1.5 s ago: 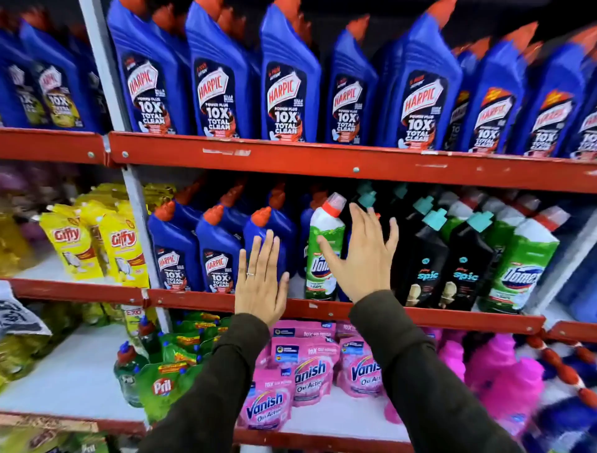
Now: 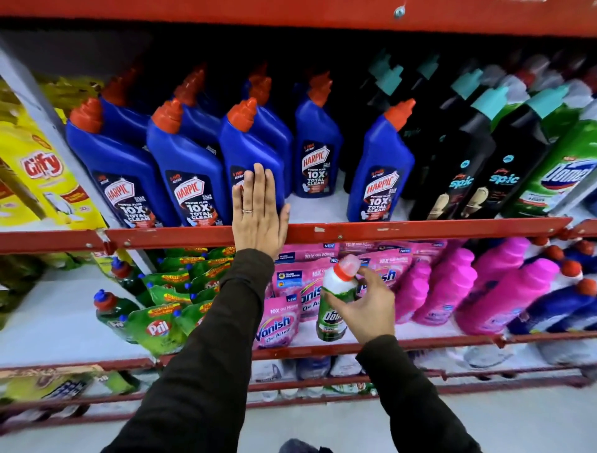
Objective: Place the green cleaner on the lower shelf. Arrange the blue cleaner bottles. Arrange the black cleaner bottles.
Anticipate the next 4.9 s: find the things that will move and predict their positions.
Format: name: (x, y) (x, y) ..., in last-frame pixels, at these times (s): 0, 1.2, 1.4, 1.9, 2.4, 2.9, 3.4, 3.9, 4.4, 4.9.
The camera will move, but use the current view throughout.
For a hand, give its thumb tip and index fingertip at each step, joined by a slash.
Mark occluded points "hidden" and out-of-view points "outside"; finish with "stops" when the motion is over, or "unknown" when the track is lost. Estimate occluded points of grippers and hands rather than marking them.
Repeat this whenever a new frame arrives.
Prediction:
green Domex bottle with red cap: (337, 299) (333, 312) stops
blue Harpic bottle with orange cap: (381, 170) (381, 170) (381, 170) (339, 171) (318, 171) (324, 174) stops
black Spic bottle with teal cap: (508, 161) (508, 161) (508, 161) (508, 161) (508, 161) (508, 161) (508, 161) (506, 158) (546, 143) (440, 165)
right hand: (323, 294)/(350, 274) (358, 216)/(399, 188) (366, 174)/(417, 143) (318, 155)/(360, 129) (293, 162)/(336, 133) (404, 141)/(429, 126) (492, 136)/(518, 127) (498, 121)/(543, 126) (555, 95)/outside (440, 112)/(489, 115)

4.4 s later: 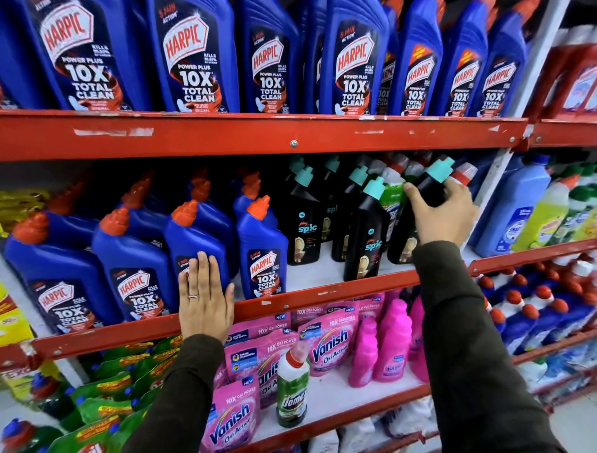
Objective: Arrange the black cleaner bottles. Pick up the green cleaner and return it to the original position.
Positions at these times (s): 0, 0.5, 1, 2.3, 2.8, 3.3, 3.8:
green Domex bottle with red cap: (292, 386) (292, 386) (292, 386) (334, 334) (430, 239) (417, 218) (409, 221)
black Spic bottle with teal cap: (419, 211) (348, 236) (313, 240) stops
right hand: (411, 182)/(439, 183) (335, 201)/(372, 199) (289, 214)/(328, 204) (322, 314)/(345, 297) (417, 215)/(451, 204) (410, 193)/(441, 184) (398, 201)/(427, 190)

